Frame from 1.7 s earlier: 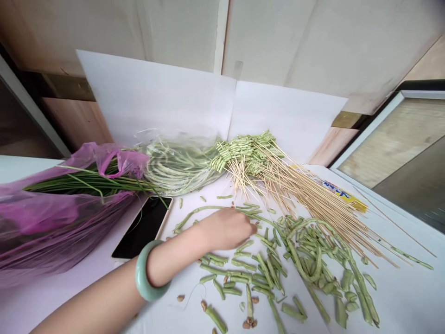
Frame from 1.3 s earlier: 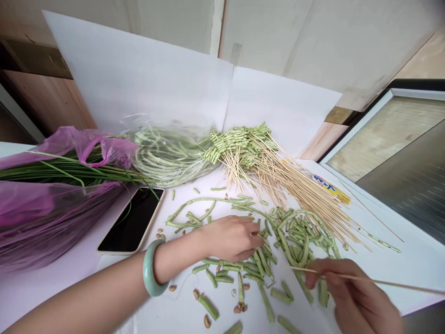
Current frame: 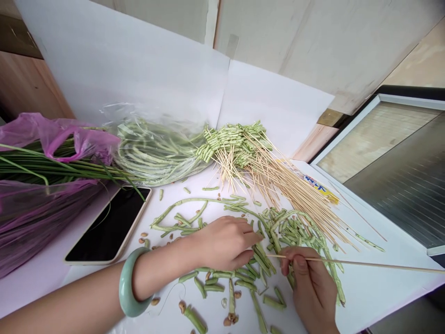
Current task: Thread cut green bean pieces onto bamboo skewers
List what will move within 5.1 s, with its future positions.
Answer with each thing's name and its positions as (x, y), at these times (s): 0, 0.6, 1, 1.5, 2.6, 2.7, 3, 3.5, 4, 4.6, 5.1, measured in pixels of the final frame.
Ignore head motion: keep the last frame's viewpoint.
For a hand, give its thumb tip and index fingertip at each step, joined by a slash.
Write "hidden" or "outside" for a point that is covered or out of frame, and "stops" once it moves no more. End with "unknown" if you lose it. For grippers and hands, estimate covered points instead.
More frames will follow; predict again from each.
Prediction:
bamboo skewer: (355, 263) (352, 237) (343, 230) (356, 254) (267, 192) (265, 194) (271, 197) (265, 195) (313, 194) (312, 195) (315, 200)
cut green bean piece: (262, 257) (260, 260) (260, 262) (262, 252) (227, 239) (227, 238) (226, 240) (226, 240) (240, 224) (239, 224) (244, 220)
left hand: (251, 253)/(256, 247) (246, 257)/(247, 252) (247, 257)/(246, 254) (236, 241)/(238, 245) (198, 227)/(206, 234) (198, 229)/(207, 233) (200, 229)/(207, 233) (190, 230)/(194, 226) (190, 227)/(200, 234) (193, 220)/(203, 227) (217, 230)/(224, 231)
right hand: (293, 254)/(284, 262) (280, 250)/(279, 268) (275, 250)/(273, 267) (296, 249)/(284, 257) (241, 225)/(237, 236) (240, 227)/(236, 237) (240, 230)/(234, 239) (239, 227)/(236, 238) (261, 212)/(254, 220) (262, 212)/(254, 220) (267, 211)/(259, 218)

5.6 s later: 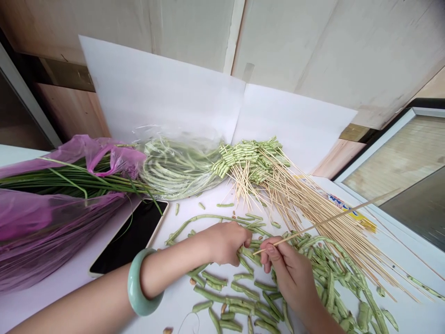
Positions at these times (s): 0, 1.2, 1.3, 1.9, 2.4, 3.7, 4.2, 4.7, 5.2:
bamboo skewer: (323, 222) (300, 219) (298, 220) (351, 210) (307, 215) (307, 219) (330, 210) (299, 207) (290, 205)
cut green bean piece: (251, 256) (246, 263) (246, 263) (270, 239) (255, 261) (258, 252) (266, 239) (261, 237) (258, 240)
cut green bean piece: (248, 254) (243, 262) (243, 261) (267, 239) (251, 261) (254, 253) (262, 240) (258, 238) (256, 242)
cut green bean piece: hidden hidden hidden hidden (246, 263) (250, 251) (257, 242) (255, 240) (254, 244)
left hand: (236, 266)/(248, 251) (230, 260)/(241, 257) (229, 260)/(241, 257) (242, 260)/(243, 248) (237, 269)/(242, 260) (246, 266)/(244, 254) (244, 241)/(246, 247) (242, 237)/(246, 245) (240, 237)/(246, 244)
right hand: (269, 244)/(263, 255) (258, 251)/(255, 265) (256, 253)/(255, 266) (292, 226)/(283, 236) (268, 241)/(262, 257) (275, 233)/(267, 245) (283, 229)/(278, 242) (274, 225)/(270, 237) (268, 225)/(267, 238)

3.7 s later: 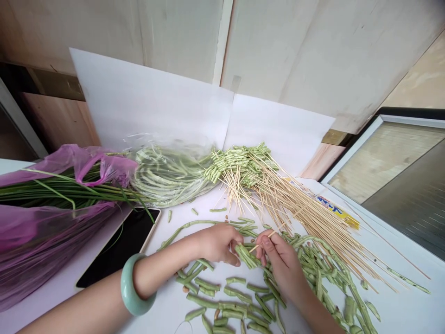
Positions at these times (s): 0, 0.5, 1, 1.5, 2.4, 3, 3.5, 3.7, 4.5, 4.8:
bamboo skewer: (292, 219) (312, 210) (285, 208) (278, 207) (271, 207) (296, 213) (307, 214) (288, 208) (281, 204) (276, 204)
cut green bean piece: (249, 254) (257, 240) (251, 239) (249, 242) (246, 246) (257, 235) (264, 234) (257, 242) (254, 245) (253, 247)
cut green bean piece: (245, 255) (252, 242) (249, 241) (247, 245) (245, 248) (254, 237) (260, 234) (255, 245) (252, 248) (251, 250)
cut green bean piece: (241, 254) (248, 245) (247, 243) (245, 247) hidden hidden hidden hidden hidden hidden
left hand: (238, 269)/(236, 257) (236, 245)/(238, 250) (234, 241)/(239, 249) (233, 241)/(238, 248) (227, 238)/(237, 232) (230, 234)/(235, 240) (235, 245)/(251, 239) (237, 250)/(247, 243) (238, 248)/(244, 246) (238, 248)/(244, 248)
right hand: (264, 234)/(257, 247) (272, 230)/(268, 243) (263, 227)/(260, 239) (258, 228)/(257, 240) (255, 231)/(254, 243) (272, 225)/(265, 234) (280, 223)/(272, 232) (269, 227)/(266, 239) (262, 230)/(261, 243) (261, 230)/(258, 243)

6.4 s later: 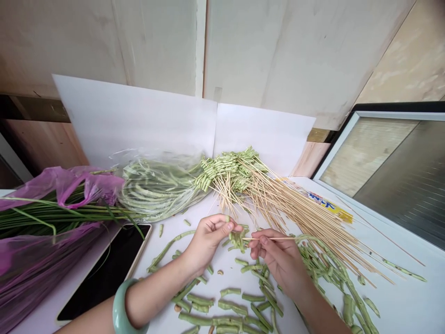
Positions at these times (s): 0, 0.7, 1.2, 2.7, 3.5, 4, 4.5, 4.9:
bamboo skewer: (292, 238) (289, 242) (288, 243) (272, 261) (232, 263) (229, 251) (232, 248) (236, 246)
cut green bean piece: (243, 238) (249, 233) (246, 232) (235, 228) (212, 210) (214, 211) (220, 217) (231, 224)
cut green bean piece: (240, 238) (244, 234) (242, 231) (233, 225) (212, 207) (213, 207) (219, 213) (228, 220)
cut green bean piece: (237, 239) (240, 235) (238, 232) (231, 223) (210, 204) (212, 204) (217, 209) (226, 216)
short green bean piece: (231, 229) (230, 230) (232, 228) (228, 219) (208, 200) (209, 200) (214, 205) (222, 212)
left hand: (237, 222)/(236, 229) (235, 226)/(234, 222) (239, 231)/(237, 228) (233, 223)/(229, 224) (210, 201)/(200, 201) (210, 204)/(202, 211) (215, 213)/(211, 221) (224, 218)/(216, 224)
right hand: (261, 237)/(254, 236) (270, 236)/(266, 237) (266, 237)/(262, 238) (249, 247)/(249, 241) (233, 286)/(220, 270) (229, 259)/(222, 263) (236, 255)/(223, 260) (237, 252)/(227, 256)

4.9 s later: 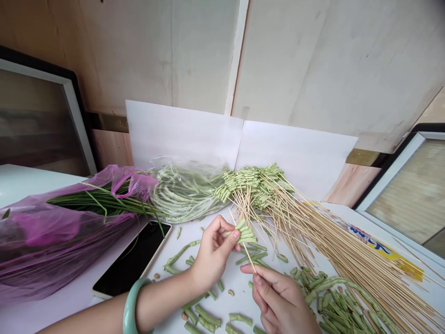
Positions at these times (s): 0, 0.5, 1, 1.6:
bamboo skewer: (252, 264) (256, 250) (269, 245) (272, 228)
cut green bean piece: (248, 239) (239, 230) (235, 226) (236, 226)
cut green bean piece: (245, 235) (237, 228) (232, 225) (232, 225)
cut green bean piece: (243, 229) (235, 226) (230, 224) (229, 226)
short green bean piece: (240, 225) (231, 221) (224, 216) (223, 218)
left hand: (241, 230)/(232, 235) (238, 223)/(231, 230) (228, 218)/(223, 223) (226, 224)/(224, 227)
right hand: (252, 270)/(240, 274) (267, 261)/(258, 256) (284, 250)/(286, 249) (290, 250)/(303, 247)

